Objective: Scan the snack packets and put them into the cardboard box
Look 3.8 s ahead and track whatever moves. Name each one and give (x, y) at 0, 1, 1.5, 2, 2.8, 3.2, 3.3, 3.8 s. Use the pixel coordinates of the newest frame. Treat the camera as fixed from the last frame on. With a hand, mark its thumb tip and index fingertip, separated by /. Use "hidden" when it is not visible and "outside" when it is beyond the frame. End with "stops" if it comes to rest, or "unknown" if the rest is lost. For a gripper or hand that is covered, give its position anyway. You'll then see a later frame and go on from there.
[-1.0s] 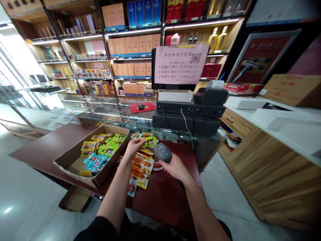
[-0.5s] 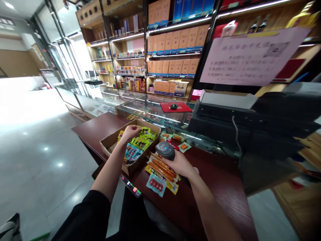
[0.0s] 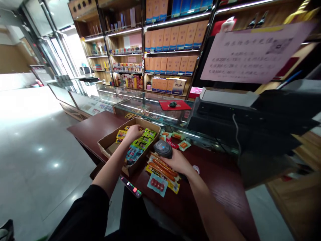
gray barcode scanner: (163, 149) (220, 170) (216, 173) (216, 174) (164, 150) (165, 150) (170, 150) (209, 161)
green snack packet: (185, 145) (192, 147) (197, 154) (197, 155) (148, 132) (150, 134) stops
left hand: (145, 132)/(144, 129) (188, 152)/(188, 149) (194, 152)/(188, 151) (196, 152)/(189, 151) (149, 127)/(146, 128) (150, 128)/(149, 128) (157, 130)/(156, 129) (180, 137)/(179, 135)
right hand: (161, 157)/(161, 150) (217, 179)/(216, 175) (213, 182)/(210, 176) (213, 183)/(211, 176) (163, 158)/(163, 152) (164, 158)/(164, 151) (169, 159)/(169, 151) (207, 171)/(206, 162)

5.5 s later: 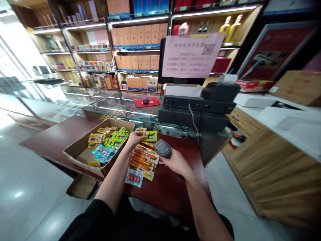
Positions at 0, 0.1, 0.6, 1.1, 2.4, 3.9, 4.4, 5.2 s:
gray barcode scanner: (162, 149) (159, 147) (132, 149) (153, 147) (176, 152) (143, 148) (148, 148) (177, 156)
green snack packet: (150, 136) (145, 133) (116, 133) hidden hidden hidden hidden hidden
green snack packet: (142, 130) (142, 130) (142, 130) (142, 130) (156, 137) (120, 132) (125, 135) hidden
green snack packet: (139, 136) (139, 136) (139, 136) (139, 136) (139, 136) (139, 136) (139, 136) (149, 143)
left hand: (149, 136)/(147, 134) (144, 133)/(142, 131) (111, 137)/(110, 135) (142, 130)/(141, 127) (161, 139)/(155, 133) (121, 128)/(118, 127) (130, 130)/(129, 126) (147, 147)/(148, 140)
right hand: (160, 156)/(158, 150) (155, 155)/(155, 148) (130, 157)/(130, 149) (152, 154)/(151, 146) (176, 161)/(174, 153) (140, 156)/(142, 149) (145, 155)/(146, 149) (176, 165)/(174, 156)

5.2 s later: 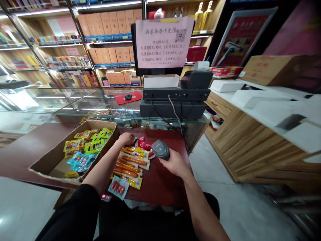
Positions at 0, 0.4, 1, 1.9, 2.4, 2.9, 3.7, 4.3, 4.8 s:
gray barcode scanner: (160, 149) (160, 152) (163, 154) (129, 151) (152, 149) (169, 153) (167, 153) (146, 151) (123, 152)
green snack packet: (134, 141) (136, 131) (151, 140) (92, 135) (98, 137) hidden hidden hidden hidden
red curved sausage packet: (144, 143) (144, 143) (144, 143) (144, 143) (144, 143) (146, 144) (154, 142) (113, 135) (89, 150)
left hand: (133, 144)/(134, 137) (137, 137)/(135, 133) (149, 142)/(147, 143) (94, 132)/(92, 130) (134, 137)/(133, 134) (144, 141)/(141, 141) (150, 140)/(146, 139) (109, 133)/(107, 133) (83, 144)/(81, 142)
right hand: (160, 158)/(158, 149) (160, 161)/(158, 152) (164, 163)/(161, 155) (126, 160)/(128, 152) (152, 158)/(150, 149) (169, 162)/(167, 152) (164, 161)/(164, 155) (144, 160)/(145, 155) (122, 161)/(122, 154)

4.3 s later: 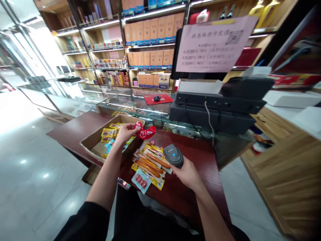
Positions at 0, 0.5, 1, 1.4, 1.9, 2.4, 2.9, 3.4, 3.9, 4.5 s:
gray barcode scanner: (174, 155) (151, 150) (181, 152) (199, 164) (198, 166) (201, 165) (195, 163) (156, 149) (157, 148) (194, 162)
red curved sausage packet: (145, 132) (122, 140) (122, 140) (122, 140) (122, 140) (122, 140) (122, 140) hidden hidden hidden
red curved sausage packet: (177, 159) (177, 159) (178, 158) (179, 157) (178, 150) (180, 146) (176, 145) (122, 137) (122, 142) (122, 142)
long yellow sausage packet: hidden hidden hidden hidden hidden (149, 142) (149, 142) (149, 142) (149, 142) (157, 144)
left hand: (142, 129)/(139, 129) (118, 134)/(116, 132) (158, 142)/(157, 139) (181, 164)/(179, 156) (180, 152)/(178, 151) (176, 144)/(174, 141) (171, 142)/(169, 140) (119, 131)/(120, 130) (123, 132)/(122, 129) (167, 150)/(169, 147)
right hand: (170, 163)/(171, 158) (149, 158)/(149, 151) (177, 159)/(178, 155) (196, 171)/(195, 166) (197, 175)/(195, 169) (198, 172)/(197, 167) (191, 171)/(191, 165) (153, 157)/(154, 150) (155, 156)/(156, 150) (191, 171)/(191, 164)

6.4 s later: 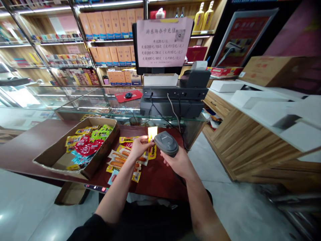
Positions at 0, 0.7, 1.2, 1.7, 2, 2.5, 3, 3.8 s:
gray barcode scanner: (167, 143) (133, 141) (140, 139) (167, 146) (169, 147) (175, 146) (174, 146) (125, 143)
long yellow sausage packet: (152, 142) (66, 140) (69, 149) (70, 156) (70, 156) (70, 156) (70, 156) hidden
long yellow sausage packet: (128, 139) (128, 139) (128, 139) (134, 139) (139, 136) (156, 147) (154, 146) (66, 145)
left hand: (156, 144)/(155, 140) (68, 138)/(64, 134) (100, 135)/(99, 131) (132, 139)/(135, 135) (138, 138)/(138, 138) (160, 149)/(156, 145) (157, 150)/(155, 145) (65, 137)/(63, 135)
right hand: (161, 151)/(162, 152) (129, 150)/(131, 145) (137, 148)/(138, 143) (164, 154)/(165, 152) (165, 155)/(166, 153) (169, 153)/(170, 153) (168, 153)/(169, 154) (121, 152)/(123, 146)

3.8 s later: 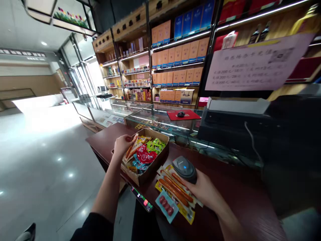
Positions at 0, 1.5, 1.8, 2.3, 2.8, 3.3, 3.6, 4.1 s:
gray barcode scanner: (185, 169) (244, 204) (247, 207) (231, 195) (184, 167) (195, 171) (217, 183) (228, 191)
red curved sausage packet: hidden (201, 173) (206, 173) (193, 160) (150, 147) (146, 150) stops
long yellow sausage packet: (130, 148) (130, 157) stops
bunch of long sausage packets: (176, 189) (176, 189) (176, 189) (176, 189) (176, 189) (176, 189) (176, 189) (187, 184)
left hand: (134, 142)/(132, 140) (201, 171)/(195, 166) (206, 173)/(199, 167) (193, 159)/(187, 155) (149, 142)/(147, 140) (166, 152)/(165, 147) (185, 183)/(183, 170) (195, 189)/(193, 176)
right hand: (181, 177)/(181, 170) (238, 213)/(239, 213) (240, 217)/(241, 218) (225, 205)/(227, 203) (180, 175)/(181, 170) (190, 180)/(191, 175) (213, 193)/(213, 191) (223, 201)/(224, 199)

